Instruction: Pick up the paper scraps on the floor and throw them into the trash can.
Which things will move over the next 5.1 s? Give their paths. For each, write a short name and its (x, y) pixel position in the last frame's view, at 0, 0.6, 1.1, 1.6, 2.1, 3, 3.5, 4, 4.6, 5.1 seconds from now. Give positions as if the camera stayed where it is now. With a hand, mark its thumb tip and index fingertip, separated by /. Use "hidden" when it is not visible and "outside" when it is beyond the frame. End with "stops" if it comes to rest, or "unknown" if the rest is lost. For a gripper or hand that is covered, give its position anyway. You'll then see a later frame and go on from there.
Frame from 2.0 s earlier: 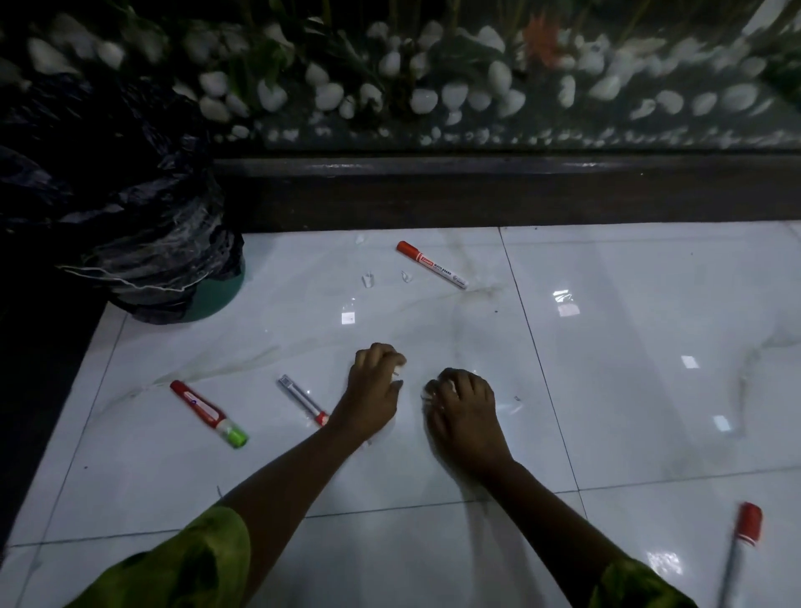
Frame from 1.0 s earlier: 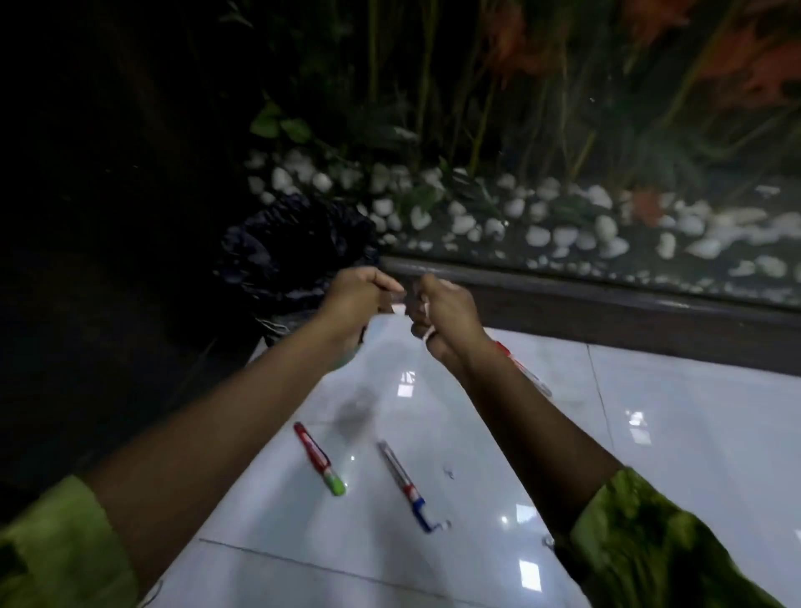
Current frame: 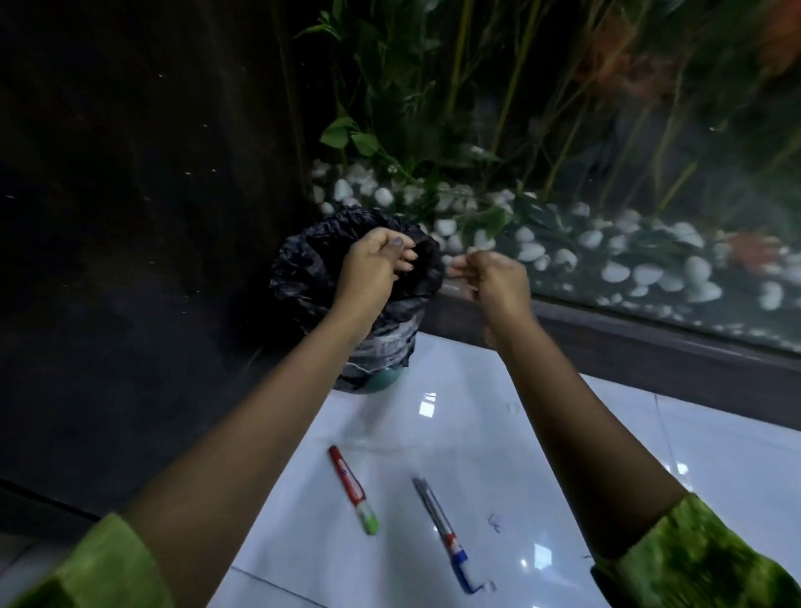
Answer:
bunch of white paper scraps: (511, 407) (511, 407) (509, 393) (547, 511) (544, 537) (538, 543) outside outside outside outside
small white paper scraps: (494, 523) (494, 523) (494, 523) (494, 523) (494, 523) hidden hidden hidden outside outside
left hand: (397, 235)/(414, 246) (482, 385)/(489, 389) (467, 388)/(477, 392) (502, 433)/(507, 435) (496, 490)/(496, 451) (495, 516)/(502, 506) (499, 547)/(517, 549) outside/(525, 603) outside/(510, 599) outside
right hand: (470, 258)/(456, 264) (525, 410)/(522, 399) (512, 403)/(510, 384) (556, 513)/(542, 510) (530, 420)/(525, 385) (546, 565)/(534, 551) outside/(659, 596) outside outside outside

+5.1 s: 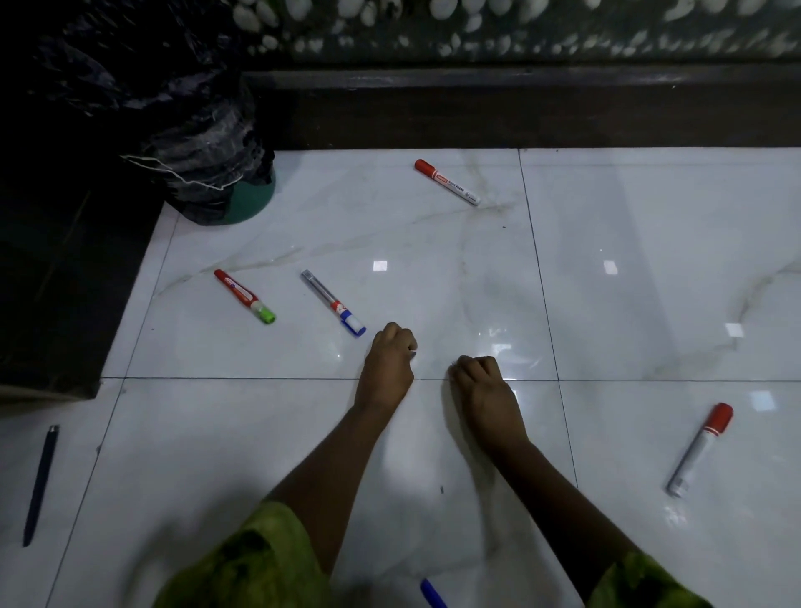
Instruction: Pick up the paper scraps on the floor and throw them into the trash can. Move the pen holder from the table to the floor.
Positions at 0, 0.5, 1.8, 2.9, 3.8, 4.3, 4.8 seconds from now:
bunch of white paper scraps: (454, 372) (504, 363) (145, 25) hidden hidden hidden hidden
small white paper scraps: (412, 351) (431, 353) (80, 15) hidden hidden hidden hidden
left hand: (400, 350)/(409, 351) (422, 357)/(432, 356) (79, 24)/(67, 7) (204, 126)/(206, 137) outside unknown
right hand: (468, 395)/(456, 381) (507, 373)/(498, 364) (135, 26)/(140, 28) (316, 134)/(308, 147) (327, 105)/(282, 102) unknown

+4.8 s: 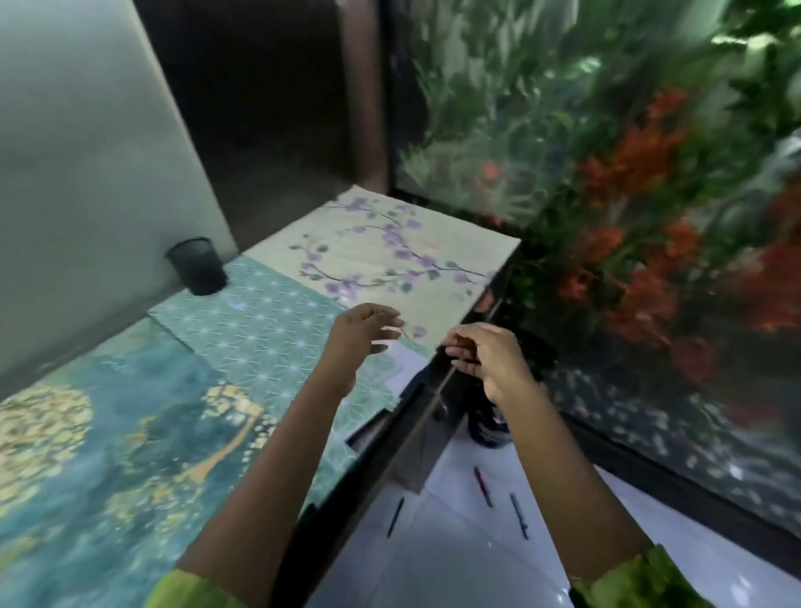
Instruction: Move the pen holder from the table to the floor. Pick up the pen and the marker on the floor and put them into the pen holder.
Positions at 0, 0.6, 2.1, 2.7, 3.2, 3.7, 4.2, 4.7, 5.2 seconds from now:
black mesh pen holder: (198, 267) (198, 267) (305, 326) (558, 479) (608, 529) (570, 559) (576, 572) stops
left hand: (390, 314)/(399, 316) (160, 297)/(171, 294) (222, 322)/(230, 319) (469, 416)/(482, 421) (545, 473)/(557, 478) (532, 523)/(538, 525) (553, 560)/(557, 563) outside outside
right hand: (457, 328)/(451, 333) (242, 286)/(236, 288) (291, 337)/(316, 277) (547, 490)/(590, 426) (600, 539)/(635, 499) (558, 562)/(591, 551) (562, 576)/(598, 568) outside outside

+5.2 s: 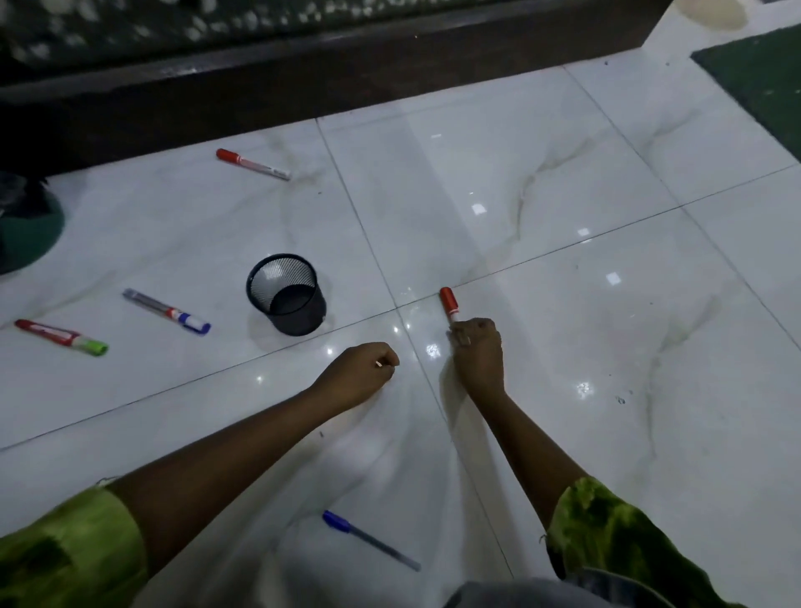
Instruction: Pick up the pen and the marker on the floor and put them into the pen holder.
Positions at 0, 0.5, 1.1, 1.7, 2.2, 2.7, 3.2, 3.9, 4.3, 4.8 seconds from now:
red-capped white marker: (456, 321) (403, 356) (368, 329) (294, 238) (279, 294) stops
red correction pen with green cap: (61, 336) (61, 336) (61, 336) (61, 336) (61, 336) (38, 332) (37, 248) (267, 266) hidden hidden
silver marker with blue cap: (166, 311) (166, 311) (166, 311) (166, 311) (166, 311) (162, 305) (164, 262) (297, 261) hidden hidden
blue ballpoint pen: (370, 540) (368, 538) (344, 467) (263, 272) (275, 291) (286, 309) stops
left hand: (391, 363)/(398, 364) (357, 525)/(364, 492) (305, 440)/(324, 439) (229, 255)/(254, 251) (123, 251)/(143, 249) (69, 356)/(87, 333) (20, 229)/outside (244, 250)/(257, 242) (21, 292)/(41, 284) outside
right hand: (458, 332)/(459, 325) (412, 379)/(404, 369) (368, 341)/(374, 341) (281, 240)/(283, 214) (219, 223)/(209, 220) (177, 321)/(174, 312) (153, 239)/(140, 237) (280, 236)/(277, 220) (122, 241)/(93, 244) outside

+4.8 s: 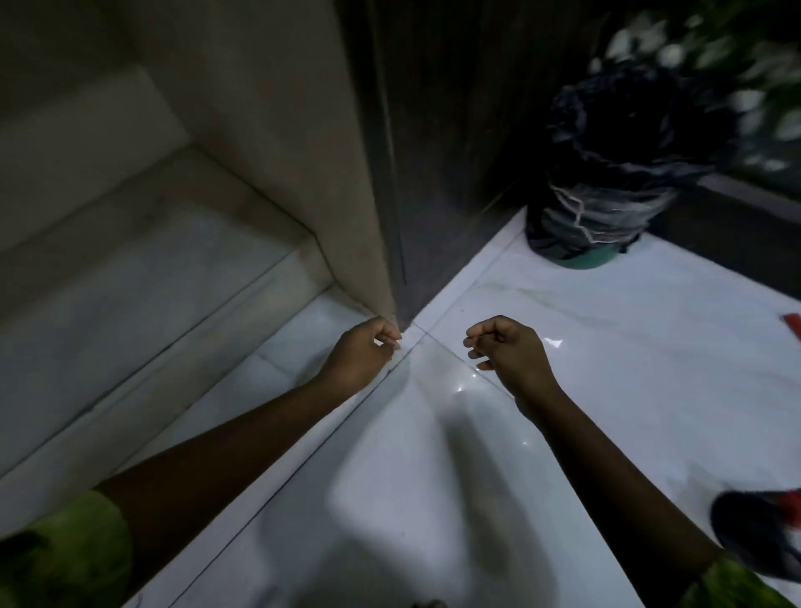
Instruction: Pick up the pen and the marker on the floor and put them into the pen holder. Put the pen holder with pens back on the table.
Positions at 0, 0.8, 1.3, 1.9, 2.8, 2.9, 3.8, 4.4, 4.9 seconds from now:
black mesh pen holder: (757, 530) (757, 530) (757, 530) (757, 530) (757, 530) (757, 530) outside hidden hidden
red-capped white marker: (793, 325) (793, 325) (793, 325) (800, 366) outside outside outside stops
slim black pen: hidden (438, 357) (711, 331) outside outside outside outside stops
left hand: (390, 346)/(397, 343) (441, 351)/(437, 352) (713, 326)/(727, 306) outside outside outside outside unknown
right hand: (482, 343)/(469, 339) (527, 359)/(515, 354) outside outside outside outside outside unknown

